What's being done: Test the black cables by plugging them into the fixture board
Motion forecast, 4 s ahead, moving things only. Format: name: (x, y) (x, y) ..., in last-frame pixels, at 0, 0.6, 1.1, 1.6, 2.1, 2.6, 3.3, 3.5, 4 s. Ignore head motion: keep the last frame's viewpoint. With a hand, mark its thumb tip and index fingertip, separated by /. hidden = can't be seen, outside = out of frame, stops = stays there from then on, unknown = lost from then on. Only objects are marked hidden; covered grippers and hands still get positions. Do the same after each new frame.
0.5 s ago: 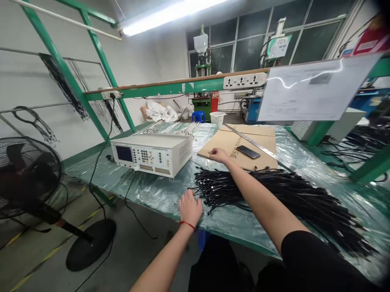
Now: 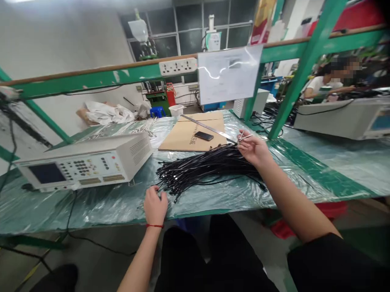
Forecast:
bundle of black cables: (210, 165) (229, 158) (221, 159) (203, 166) (198, 166) (188, 173) stops
metal nail clipper: (245, 137) (265, 135) (265, 140) (267, 141) (259, 143) (255, 144) (249, 146) (247, 146) (246, 154)
left hand: (161, 192)/(159, 188) (211, 184)/(211, 160) (201, 178)/(202, 154) (185, 173)/(192, 159) (201, 179)/(205, 160) (244, 181)/(247, 182) (239, 154)/(244, 155) (239, 152)/(241, 153) (238, 157)/(241, 157)
right hand: (244, 141)/(241, 132) (264, 131)/(266, 132) (263, 137)/(266, 137) (265, 138)/(267, 138) (257, 139)/(260, 139) (248, 146)/(248, 147) (245, 146)/(246, 143) (246, 145)/(246, 143) (246, 157)/(245, 150)

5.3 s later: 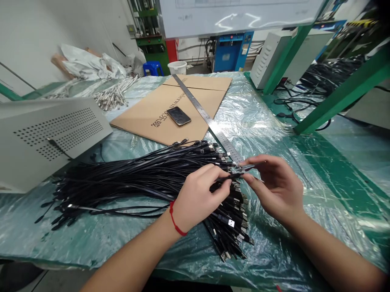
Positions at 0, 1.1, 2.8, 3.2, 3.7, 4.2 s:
metal nail clipper: (247, 171) (243, 183) outside (337, 130) (215, 171) (210, 185)
black USB cable: (219, 182) (229, 177) (318, 157) stops
black USB cable: hidden hidden hidden (213, 180) (197, 187) (188, 183)
left hand: (228, 180)/(230, 181) (229, 181)/(228, 179) (228, 201)/(225, 197) (226, 181)/(224, 182) (208, 188)/(209, 189) (194, 181)/(196, 182)
right hand: (244, 175)/(248, 164) (239, 185)/(239, 177) outside (317, 128)/(332, 124) (204, 175)/(212, 163) (208, 188)/(208, 180)

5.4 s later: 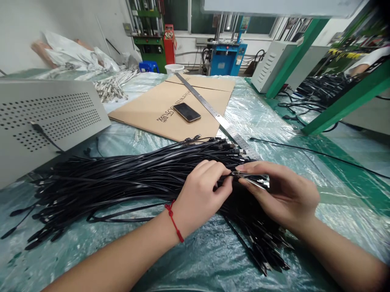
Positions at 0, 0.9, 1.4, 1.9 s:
metal nail clipper: (252, 179) (255, 191) (262, 190) (259, 169)
black USB cable: (222, 179) (236, 175) (236, 177) (229, 178)
left hand: (230, 176)/(233, 183) (236, 182)/(239, 181) (235, 182)/(238, 181) (239, 181)/(240, 176)
right hand: (242, 180)/(247, 171) (246, 189)/(249, 182) (247, 188)/(249, 182) (249, 175)/(256, 163)

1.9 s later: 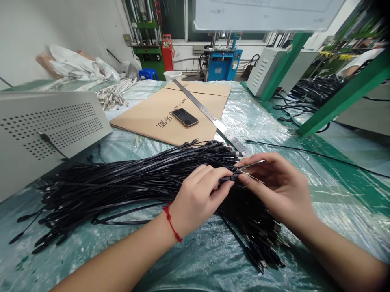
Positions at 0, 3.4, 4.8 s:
metal nail clipper: (250, 170) hidden (258, 199)
black USB cable: (224, 179) (364, 194) (364, 194)
left hand: (232, 182)/(234, 177) (269, 245)/(287, 228) (232, 193)/(239, 194)
right hand: (241, 176)/(247, 165) outside (247, 201)/(255, 193)

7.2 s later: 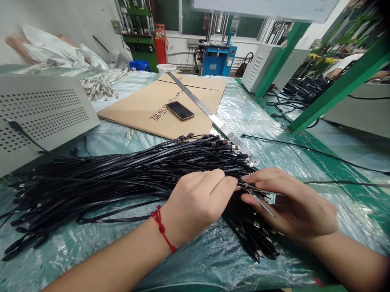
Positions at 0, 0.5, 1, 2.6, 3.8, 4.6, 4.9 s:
metal nail clipper: (257, 194) (257, 194) (262, 174) hidden (377, 180) (378, 180) (381, 183)
black USB cable: (238, 183) (239, 184) (238, 180) (332, 171) stops
left hand: (232, 185)/(235, 186) (230, 185)/(234, 187) (236, 188)/(238, 182) (235, 211)/(235, 205) (253, 218)/(250, 211) (236, 210)/(246, 214) (245, 210)/(256, 207)
right hand: (245, 195)/(253, 192) (244, 194)/(251, 192) (249, 178)/(258, 169) unknown

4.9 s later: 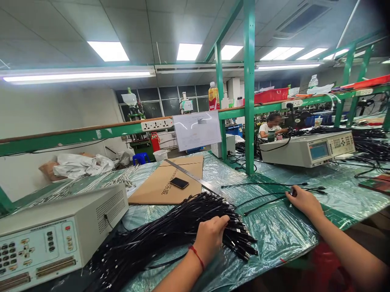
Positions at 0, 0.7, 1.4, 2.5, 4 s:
metal nail clipper: (293, 192) (291, 194) (253, 179) (214, 215) (214, 203)
black USB cable: hidden hidden (209, 206) (207, 217) (212, 218)
left hand: (225, 224)/(230, 222) (222, 222)/(228, 217) (212, 207)/(214, 209) (205, 220)/(207, 216) (209, 223)/(211, 216)
right hand: (286, 191)/(293, 194) (285, 191)/(292, 196) (247, 180)/(252, 179) (211, 219)/(212, 212) (209, 206)/(212, 203)

